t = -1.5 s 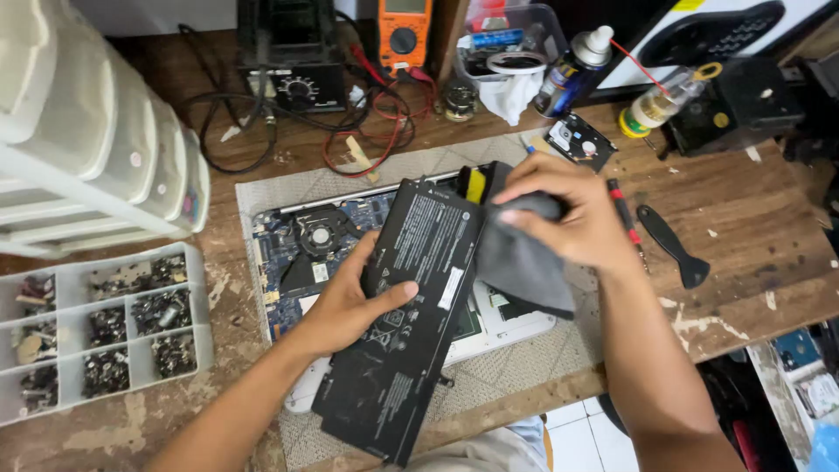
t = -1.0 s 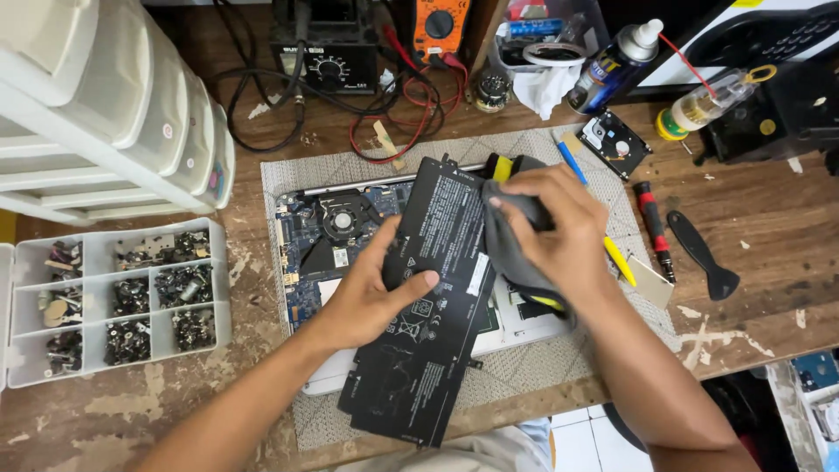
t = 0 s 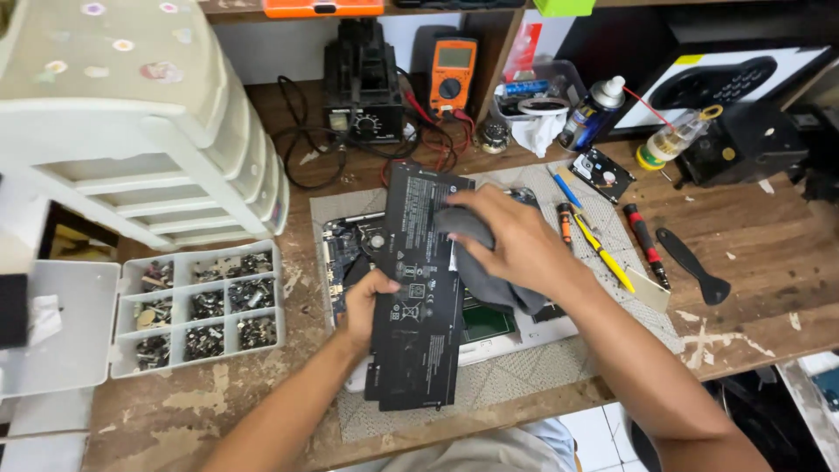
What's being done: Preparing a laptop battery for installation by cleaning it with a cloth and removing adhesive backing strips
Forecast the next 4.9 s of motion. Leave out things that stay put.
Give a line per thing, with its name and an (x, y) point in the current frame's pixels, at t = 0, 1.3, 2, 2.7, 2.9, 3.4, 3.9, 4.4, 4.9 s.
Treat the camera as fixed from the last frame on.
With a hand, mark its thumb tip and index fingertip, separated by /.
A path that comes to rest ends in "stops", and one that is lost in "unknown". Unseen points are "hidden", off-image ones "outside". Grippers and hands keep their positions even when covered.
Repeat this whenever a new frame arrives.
black laptop battery: (419, 286) (380, 303) (365, 262) (340, 251) (339, 249) (345, 260) (407, 250) (401, 253) (406, 262)
gray and yellow cleaning cloth: (488, 260) (440, 229) (396, 281) (379, 327) (366, 330) (426, 288) (478, 232) (484, 275) (482, 285)
left hand: (390, 282)/(395, 286) (368, 235)/(436, 247) (335, 226)/(410, 214) (298, 235)/(369, 195) (289, 230)/(358, 187) (290, 238)/(382, 192) (356, 227)/(387, 226) (396, 242)/(383, 236) (409, 246)/(392, 239)
right hand: (456, 238)/(443, 200) (426, 211)/(408, 179) (358, 277)/(339, 255) (344, 382)/(323, 380) (329, 380)/(309, 373) (379, 279)/(367, 266) (473, 201)/(468, 167) (466, 251)/(448, 237) (455, 255)/(441, 248)

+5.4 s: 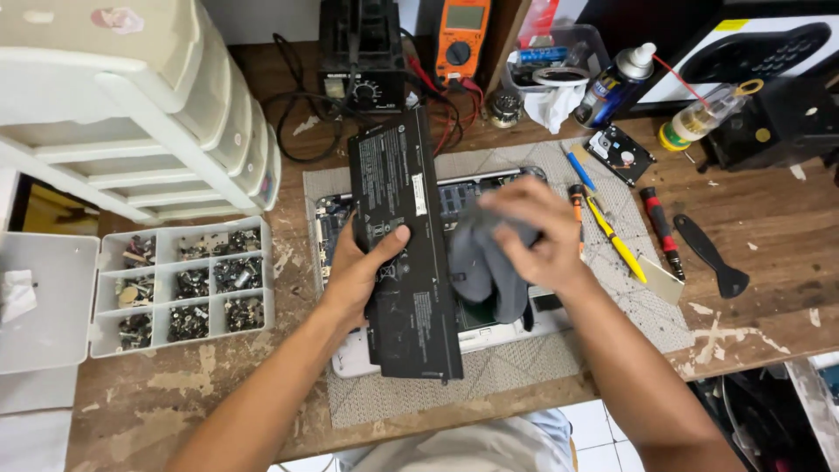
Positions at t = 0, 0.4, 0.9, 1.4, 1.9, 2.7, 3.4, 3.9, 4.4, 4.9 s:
black laptop battery: (404, 246) (426, 273) (423, 271) (432, 283) (446, 304) (437, 309) (448, 339) (458, 357) (434, 304) (423, 259)
gray and yellow cleaning cloth: (490, 260) (501, 255) (500, 253) (518, 232) (555, 257) (567, 229) (534, 229) (517, 284) (569, 244) (498, 257)
left hand: (410, 232)/(391, 217) (445, 261)/(426, 234) (437, 263)/(415, 228) (457, 283)/(426, 236) (454, 313)/(453, 246) (454, 307)/(447, 250) (466, 344)/(468, 281) (472, 354)/(488, 329) (452, 301)/(453, 278) (432, 245)/(426, 237)
right hand: (493, 223)/(482, 204) (485, 212)/(473, 201) (484, 216)/(470, 211) (501, 195)/(501, 177) (534, 207)/(521, 200) (563, 187)/(552, 173) (516, 193)/(503, 182) (476, 276)/(461, 291) (574, 191)/(566, 178) (476, 221)/(469, 204)

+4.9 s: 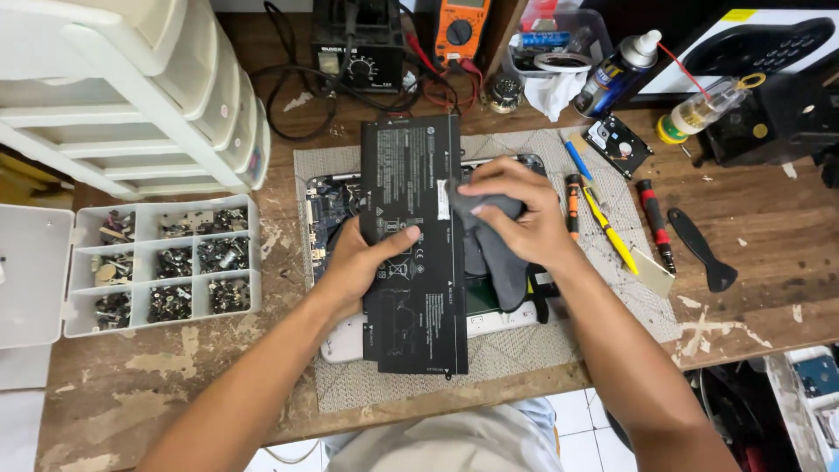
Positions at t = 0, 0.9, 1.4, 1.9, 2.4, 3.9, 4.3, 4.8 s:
black laptop battery: (414, 245) (395, 218) (387, 217) (391, 213) (387, 215) (387, 216) (397, 229) (403, 232)
gray and yellow cleaning cloth: (492, 245) (513, 273) (486, 264) (493, 242) (500, 259) (516, 263) (497, 274) (499, 272)
left hand: (425, 232)/(418, 223) (392, 204)/(386, 195) (392, 198)/(385, 194) (407, 213)/(393, 193) (400, 211)/(388, 199) (393, 207)/(381, 199) (416, 225)/(399, 207) (420, 226)/(408, 214)
right hand: (470, 207)/(463, 190) (435, 267)/(450, 272) (461, 230)/(450, 229) (490, 192)/(477, 181) (492, 233)/(482, 223) (501, 227)/(494, 214) (459, 236)/(455, 228) (467, 230)/(460, 221)

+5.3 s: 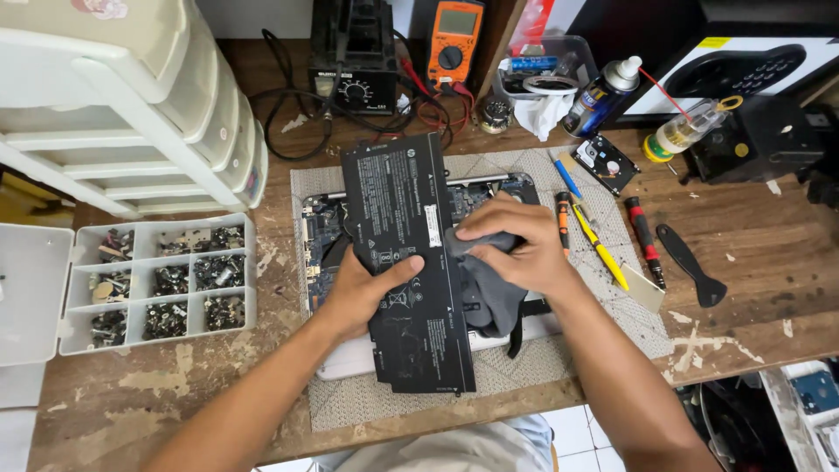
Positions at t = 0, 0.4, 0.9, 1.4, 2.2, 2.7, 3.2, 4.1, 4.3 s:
black laptop battery: (409, 265) (416, 276) (421, 282) (422, 286) (374, 224) (349, 204) (336, 219) (298, 235) (312, 232)
gray and yellow cleaning cloth: (486, 281) (499, 259) (512, 299) (497, 260) (519, 287) (509, 280) (491, 271) (476, 264) (470, 273)
left hand: (426, 261)/(410, 239) (433, 275)/(425, 250) (438, 278)/(428, 256) (436, 278)/(430, 257) (387, 241)/(375, 216) (412, 273)/(404, 233) (428, 277)/(423, 244) (364, 257)/(346, 224) (378, 254)/(363, 219)
right hand: (459, 249)/(459, 240) (498, 204)/(502, 192) (497, 283)/(487, 275) (474, 216)/(483, 196) (507, 280)/(498, 271) (483, 260)/(475, 245) (459, 236)/(456, 225) (483, 223)/(490, 208) (468, 232)/(475, 218)

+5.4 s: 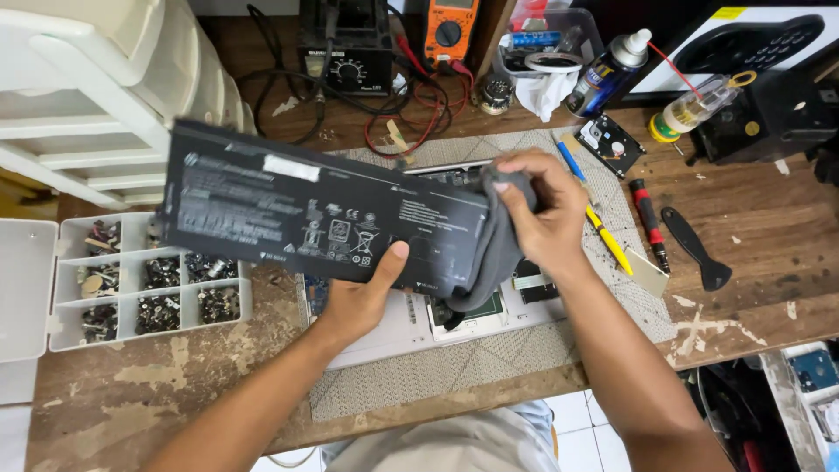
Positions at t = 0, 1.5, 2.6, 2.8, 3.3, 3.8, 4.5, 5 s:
black laptop battery: (328, 212) (267, 230) (275, 237) (274, 230) (268, 242) (268, 250) (405, 250) (413, 248)
gray and yellow cleaning cloth: (493, 239) (457, 265) (443, 267) (467, 241) (446, 270) (445, 271) (496, 253) (497, 248)
left hand: (401, 249)/(392, 216) (382, 232)/(368, 199) (367, 234)/(372, 233) (359, 242)/(364, 241) (370, 231)/(381, 255) (381, 235)/(358, 209) (410, 274)/(400, 252) (411, 242)/(405, 231)
right hand: (496, 180)/(501, 170) (445, 230)/(448, 217) (421, 249)/(417, 250) (473, 190)/(471, 182) (439, 224)/(430, 222) (439, 245)/(432, 239) (481, 200)/(485, 194) (484, 180)/(487, 172)

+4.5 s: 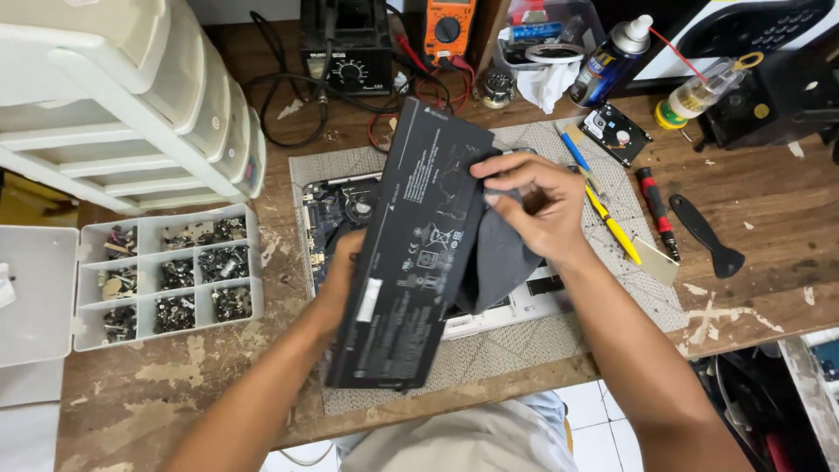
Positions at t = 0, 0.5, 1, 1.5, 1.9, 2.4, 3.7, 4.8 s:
black laptop battery: (410, 246) (419, 244) (407, 262) (418, 261) (417, 258) (406, 248) (386, 229) (378, 223)
gray and yellow cleaning cloth: (501, 246) (501, 241) (480, 256) (484, 269) (487, 250) (482, 264) (479, 274) (490, 275)
left hand: (417, 270)/(406, 249) (416, 238)/(410, 228) (409, 225)/(395, 232) (434, 232)/(412, 238) (438, 227)/(414, 235) (421, 215)/(406, 229) (392, 192)/(383, 213) (390, 185)/(373, 212)
right hand: (484, 195)/(488, 188) (486, 174)/(488, 166) (460, 210)/(468, 199) (451, 222)/(463, 219) (464, 195)/(468, 186) (453, 222)/(457, 215) (446, 240)/(446, 231) (463, 256)/(463, 252)

